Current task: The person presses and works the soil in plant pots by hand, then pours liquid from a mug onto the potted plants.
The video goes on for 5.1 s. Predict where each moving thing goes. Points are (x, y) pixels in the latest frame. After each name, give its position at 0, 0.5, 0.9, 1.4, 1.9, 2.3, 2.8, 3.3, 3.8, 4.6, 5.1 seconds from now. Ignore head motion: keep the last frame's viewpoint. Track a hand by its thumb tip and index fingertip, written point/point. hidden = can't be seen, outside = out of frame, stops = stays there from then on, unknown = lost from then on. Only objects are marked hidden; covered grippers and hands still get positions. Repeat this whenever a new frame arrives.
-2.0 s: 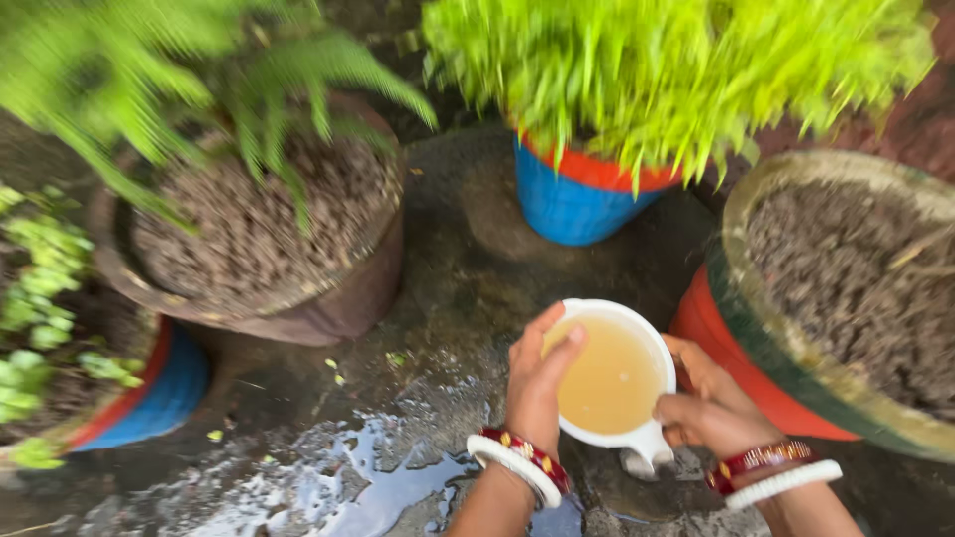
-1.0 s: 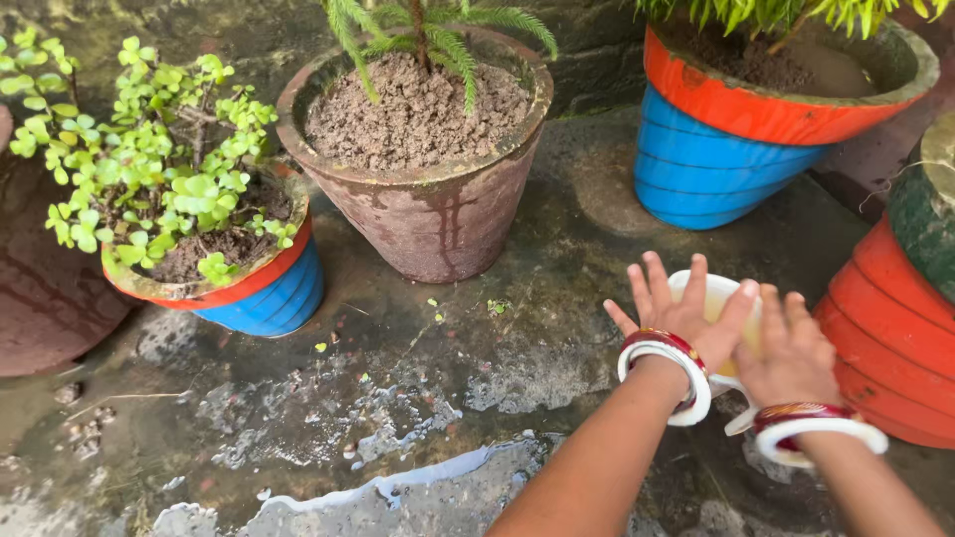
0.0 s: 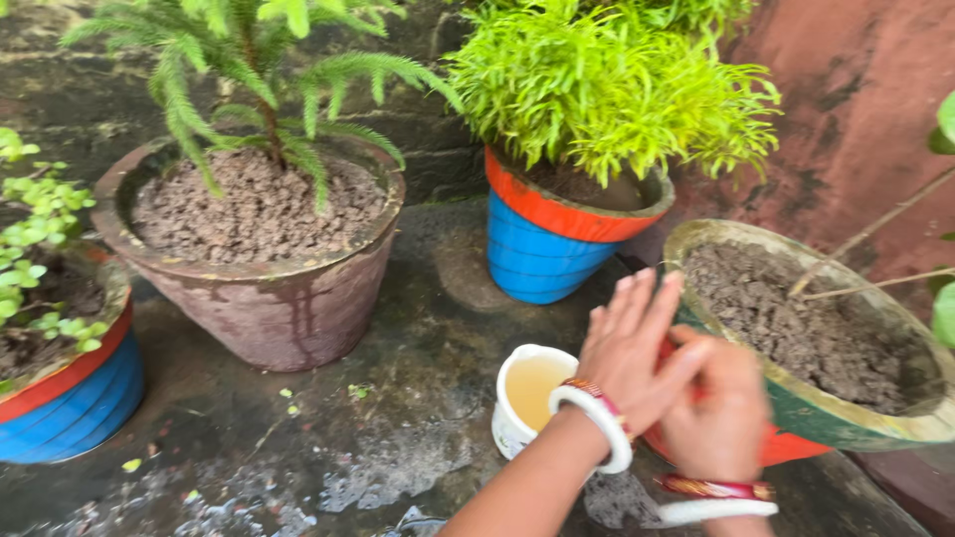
left hand: (706, 348)/(672, 271) (854, 375)/(795, 280) (842, 382)/(785, 290) (852, 381)/(792, 299) (850, 360)/(781, 285) (809, 403)/(753, 297) (758, 316)/(735, 239) (777, 307)/(735, 255) (782, 303)/(725, 261) (739, 313)/(718, 266) (732, 313)/(732, 259)
right hand: (668, 364)/(679, 334) (837, 358)/(862, 337) (811, 367)/(826, 331) (821, 375)/(823, 340) (817, 365)/(785, 335) (879, 377)/(822, 339) (842, 385)/(805, 352) (823, 324)/(796, 294) (786, 294)/(758, 280) (843, 307)/(826, 316) (846, 395)/(833, 345)

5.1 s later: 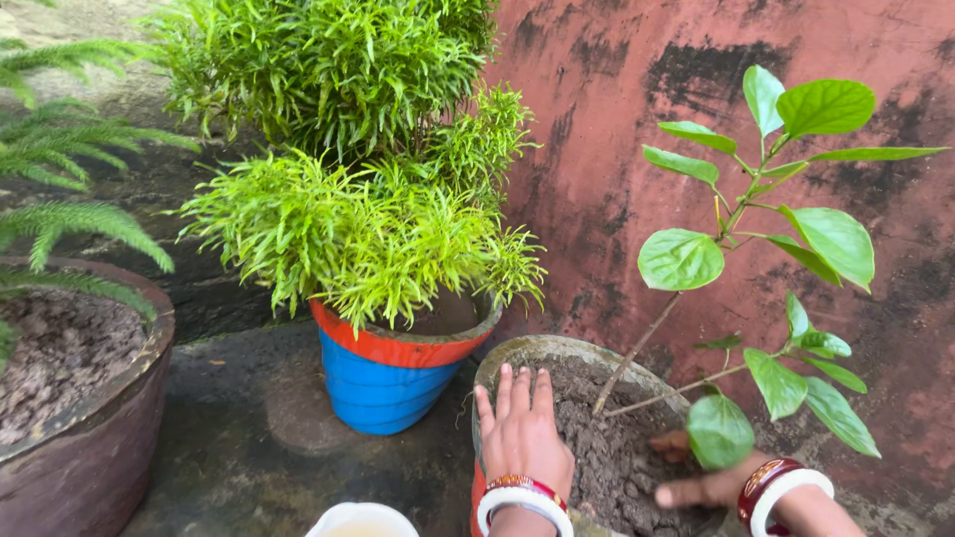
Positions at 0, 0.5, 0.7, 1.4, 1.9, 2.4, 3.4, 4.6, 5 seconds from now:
left hand: (541, 431)/(538, 372) (575, 436)/(547, 369) (580, 442)/(557, 379) (559, 473)/(546, 400) (563, 478)/(553, 409) (562, 478)/(557, 412) (552, 425)/(548, 392) (548, 487)/(535, 404) (558, 481)/(455, 404)
right hand: (665, 497)/(652, 440) (627, 506)/(612, 483) (610, 517)/(583, 494) (632, 463)/(622, 441) (677, 450)/(667, 450) (646, 486)/(660, 483) outside outside (638, 491)/(632, 467)

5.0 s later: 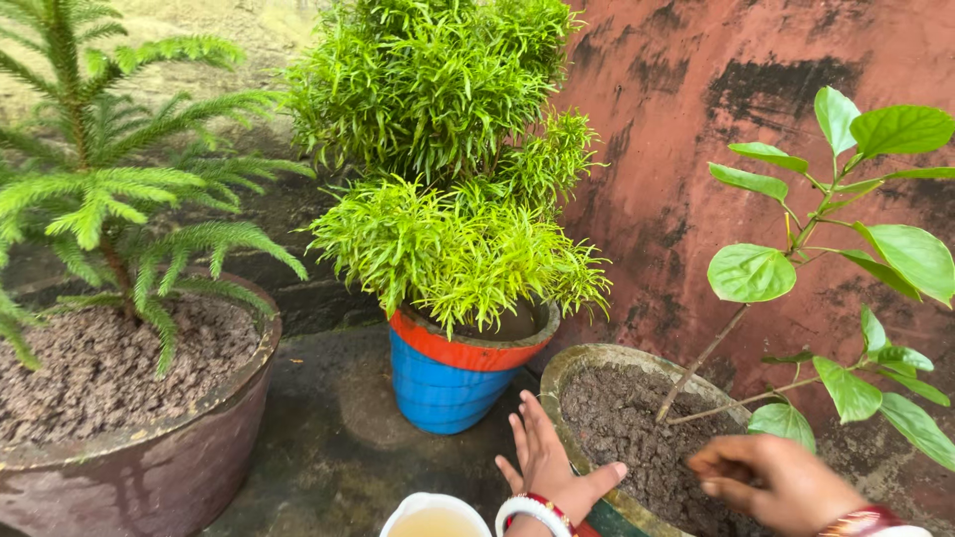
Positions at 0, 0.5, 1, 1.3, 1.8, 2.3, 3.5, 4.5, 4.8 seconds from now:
left hand: (623, 474)/(520, 399) (614, 462)/(509, 420) (624, 463)/(516, 420) (621, 456)/(515, 422) (593, 432)/(524, 391) (606, 449)/(574, 380) (597, 459)/(564, 374) (605, 456)/(576, 378) (598, 457)/(572, 380)
right hand: (702, 488)/(695, 465) (542, 392)/(538, 369) (565, 394)/(571, 392) (582, 367)/(585, 379) (656, 455)/(644, 451) (764, 517)/(740, 512) (631, 461)/(622, 437) (650, 425)/(639, 408) (644, 423)/(644, 414)

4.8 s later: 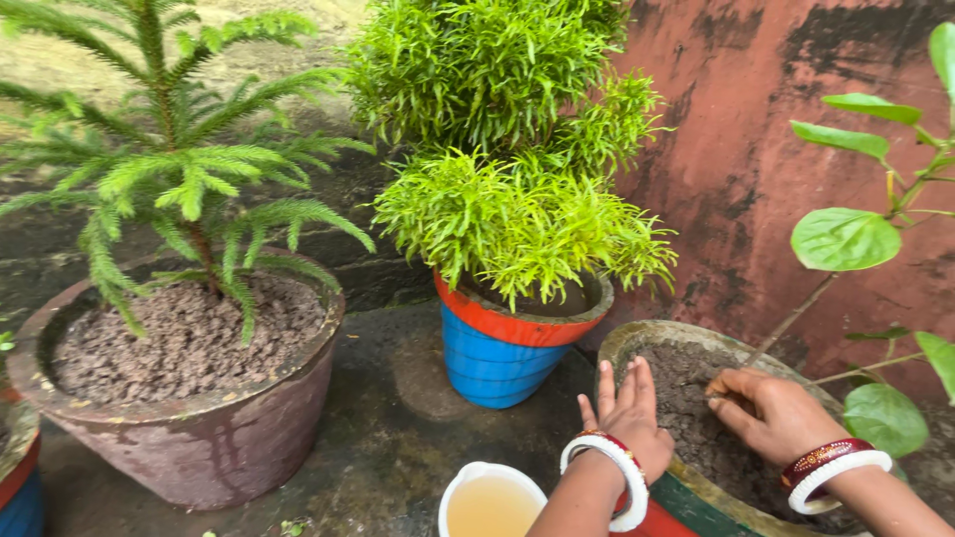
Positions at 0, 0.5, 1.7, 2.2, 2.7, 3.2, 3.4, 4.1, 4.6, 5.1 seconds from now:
left hand: (667, 437)/(637, 358) (665, 433)/(637, 357) (672, 437)/(642, 360) (730, 441)/(688, 371) (740, 438)/(692, 368) (738, 441)/(692, 373) (737, 440)/(692, 372) (709, 457)/(671, 392) (707, 456)/(676, 398) (711, 453)/(679, 393)
right hand: (715, 405)/(715, 395) (754, 487)/(703, 474) (803, 466)/(788, 458) (818, 497)/(804, 448) (775, 499)/(783, 470) (784, 416)/(774, 407) (776, 417)/(771, 412) (783, 407)/(785, 403) (758, 397)/(733, 357) (749, 397)/(740, 375)

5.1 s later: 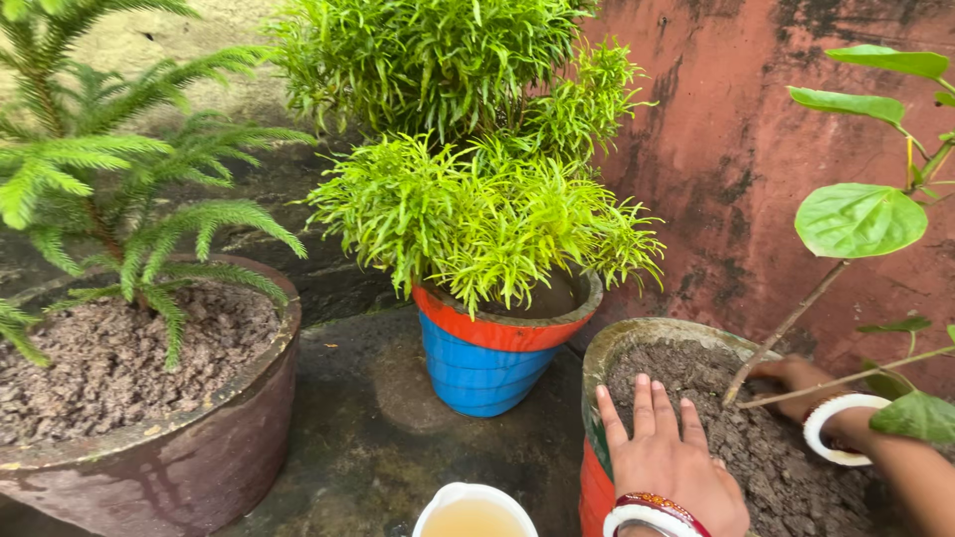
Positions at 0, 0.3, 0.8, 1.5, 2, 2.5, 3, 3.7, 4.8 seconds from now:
left hand: (716, 474)/(677, 404) (716, 473)/(676, 402) (719, 477)/(675, 401) (714, 467)/(676, 397) (710, 470)/(672, 398) (711, 477)/(670, 373) (715, 478)/(676, 368) (699, 459)/(669, 362) (722, 461)/(679, 367)
right hand: (753, 398)/(742, 374) (774, 387)/(769, 377) (779, 397)/(758, 374) (810, 419)/(776, 383) (832, 443)/(799, 405) (812, 453)/(783, 410) (819, 514)/(799, 437) (781, 429)/(776, 387) (784, 422)/(772, 402)

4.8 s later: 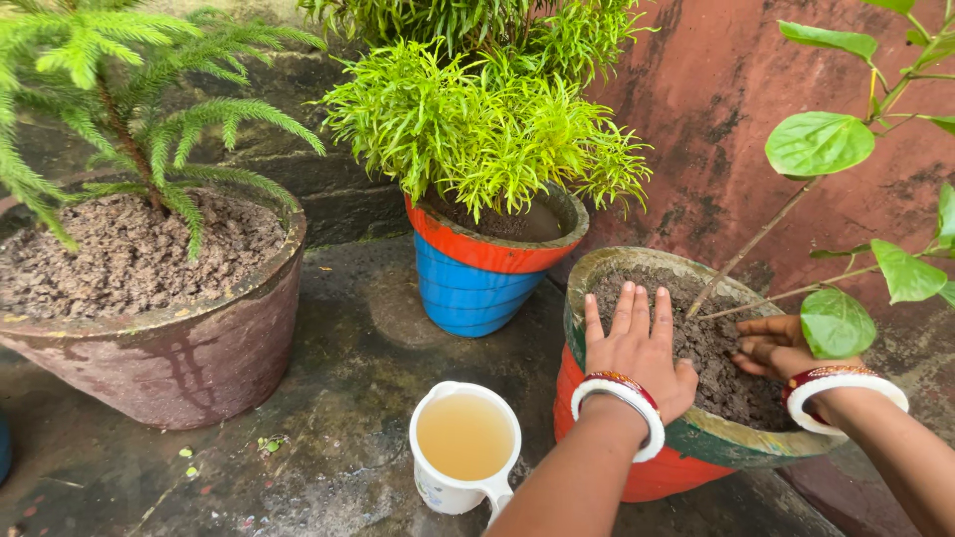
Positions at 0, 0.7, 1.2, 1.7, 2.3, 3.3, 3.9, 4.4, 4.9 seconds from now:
left hand: (685, 363)/(656, 286) (663, 333)/(617, 286) (666, 315)/(609, 285) (668, 320)/(609, 287) (666, 317)/(611, 288) (660, 321)/(606, 282) (662, 321)/(610, 280) (664, 320)/(613, 279) (658, 320)/(605, 281)
right hand: (742, 345)/(734, 330) (672, 396)/(643, 357) (669, 385)/(639, 345) (664, 363)/(640, 336) (704, 304)/(700, 291) (631, 331)/(619, 285) (636, 339)/(621, 299) (689, 323)/(672, 299) (675, 381)/(652, 342)

